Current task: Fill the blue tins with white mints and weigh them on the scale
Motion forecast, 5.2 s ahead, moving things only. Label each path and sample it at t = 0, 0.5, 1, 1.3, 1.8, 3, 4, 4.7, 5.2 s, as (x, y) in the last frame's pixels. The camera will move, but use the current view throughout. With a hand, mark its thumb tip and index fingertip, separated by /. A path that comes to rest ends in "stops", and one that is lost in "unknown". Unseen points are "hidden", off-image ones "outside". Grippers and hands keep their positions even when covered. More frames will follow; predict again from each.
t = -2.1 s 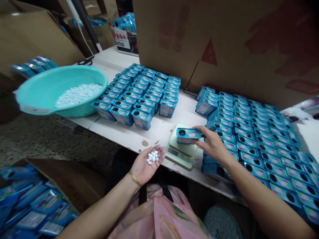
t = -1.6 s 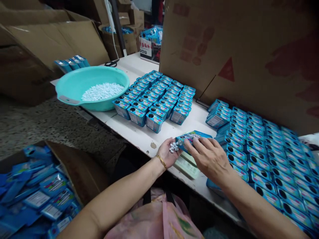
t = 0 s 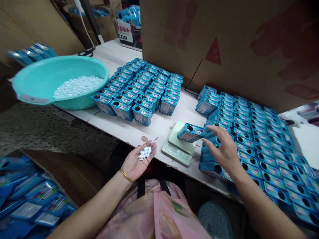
blue mint tin: (191, 133) (192, 132) (192, 132) (192, 132) (184, 135) (191, 134) (167, 108) stops
blue mint tin: (206, 107) (206, 107) (206, 107) (206, 107) (206, 107) (206, 107) (206, 107) (201, 104) (188, 131)
handful of white mints: (145, 153) (142, 159) (154, 162) (162, 162) (162, 144) (135, 159) (129, 156) (130, 159) (142, 163)
left hand: (147, 146)/(151, 142) (144, 152)/(148, 147) (156, 155)/(161, 151) (165, 154)/(170, 151) (163, 137)/(167, 135) (135, 153)/(139, 147) (128, 151)/(132, 144) (131, 153)/(135, 147) (143, 155)/(147, 150)

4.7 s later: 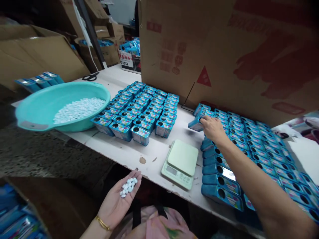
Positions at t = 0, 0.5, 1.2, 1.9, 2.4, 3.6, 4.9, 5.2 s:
blue mint tin: (198, 123) (186, 152) (160, 134) stops
blue mint tin: hidden (204, 121) (204, 121) (204, 121) (204, 121) (204, 121) (203, 118) (198, 122)
handful of white mints: (129, 187) (141, 191) (146, 193) (162, 199) (173, 170) (141, 192) (139, 194) (140, 195)
left hand: (129, 180)/(134, 171) (142, 182)/(147, 174) (148, 186)/(153, 177) (166, 188)/(173, 183) (175, 160)/(182, 156) (143, 185)/(148, 175) (144, 186)/(146, 177) (145, 185)/(147, 178)
right hand: (204, 124)/(200, 125) (196, 153)/(192, 144) (203, 169)/(197, 160) (172, 199)/(168, 194) (188, 161)/(183, 159) (203, 153)/(200, 143) (205, 119)/(203, 116) (202, 122)/(201, 122)

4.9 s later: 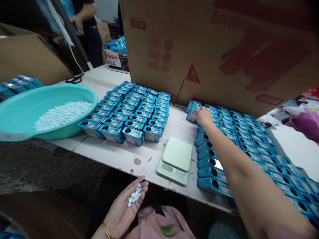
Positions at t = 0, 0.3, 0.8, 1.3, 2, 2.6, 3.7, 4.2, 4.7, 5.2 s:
blue mint tin: (194, 115) (190, 119) (177, 149) (181, 148) (181, 148) (181, 148) (166, 144) (151, 141) stops
blue mint tin: hidden hidden (197, 113) (197, 113) (197, 113) (197, 113) (197, 113) (194, 111) (192, 116) (177, 148)
handful of white mints: (135, 196) (136, 197) (153, 192) (162, 214) (163, 206) (161, 205) (144, 193) (136, 191) (139, 197) (151, 190)
left hand: (139, 187)/(141, 178) (140, 187)/(143, 179) (158, 184)/(161, 175) (167, 210)/(174, 197) (167, 198)/(174, 191) (166, 190)/(171, 192) (148, 181)/(152, 177) (140, 182)/(143, 176) (142, 184)/(147, 180) (154, 181)/(160, 175)
right hand: (196, 115)/(195, 112) (194, 119)/(193, 119) (179, 161)/(174, 154) (170, 209)/(164, 205) (181, 202)/(174, 200) (170, 211)/(164, 204) (169, 147)/(167, 137) (190, 111)/(191, 110) (194, 114)/(193, 114) (182, 150)/(180, 149)

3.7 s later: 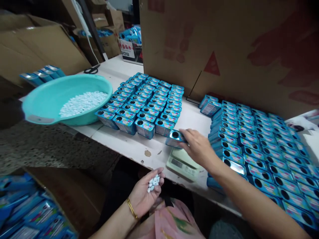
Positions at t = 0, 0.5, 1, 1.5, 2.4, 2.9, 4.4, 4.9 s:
blue mint tin: (177, 139) (162, 134) stops
blue mint tin: (211, 108) (209, 106) (206, 111) (189, 144) (193, 144) (193, 144) (190, 154) (192, 153)
handful of white mints: (154, 183) (146, 180) (149, 186) (161, 182) (171, 206) (171, 193) (169, 164) (171, 165)
left hand: (158, 173)/(162, 170) (150, 172)/(153, 167) (152, 175)/(156, 171) (164, 173)/(170, 169) (180, 205)/(187, 190) (174, 187)/(179, 180) (169, 153)/(173, 151) (171, 155)/(176, 153)
right hand: (180, 142)/(179, 132) (205, 106)/(206, 105) (209, 109)/(208, 110) (195, 146)/(193, 145) (182, 204)/(179, 202) (206, 153)/(207, 138) (198, 162)/(190, 149) (199, 162)/(191, 150)

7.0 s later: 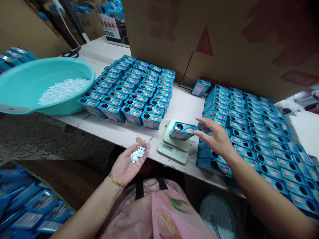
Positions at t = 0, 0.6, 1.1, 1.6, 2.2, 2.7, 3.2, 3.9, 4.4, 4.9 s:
blue mint tin: (183, 131) (183, 131) (183, 131) (172, 134) (177, 132) (184, 127) (184, 132) stops
handful of white mints: (138, 155) (135, 162) (143, 158) (156, 141) (161, 138) (160, 138) (146, 160) (154, 177) stops
left hand: (137, 147)/(142, 140) (134, 154)/(140, 148) (142, 149)/(149, 145) (156, 130)/(160, 128) (161, 129)/(164, 127) (159, 130)/(162, 128) (147, 152)/(151, 147) (159, 167)/(163, 167) (160, 166)/(163, 168) unknown

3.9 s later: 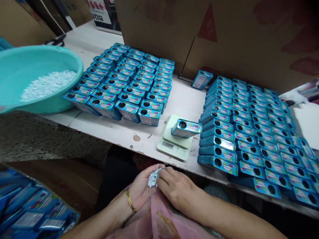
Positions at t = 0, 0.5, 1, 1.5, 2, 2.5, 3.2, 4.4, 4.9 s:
blue mint tin: (186, 129) (186, 129) (186, 129) (186, 129) (186, 129) (186, 129) (186, 129) (177, 73) (177, 70)
blue mint tin: (202, 80) (202, 80) (202, 80) (202, 80) (202, 80) (202, 80) (202, 80) (202, 80) (197, 88)
handful of white mints: (154, 178) (155, 178) (156, 177) (156, 175) (158, 179) (159, 175) (151, 173) hidden (127, 172)
right hand: (164, 189)/(158, 185) (164, 188)/(157, 184) (169, 179)/(162, 172) (191, 128)/(186, 122) (167, 188)/(163, 178) (188, 148)/(182, 144) (215, 130)/(213, 119) (185, 70)/(185, 61) (202, 85)/(203, 76)

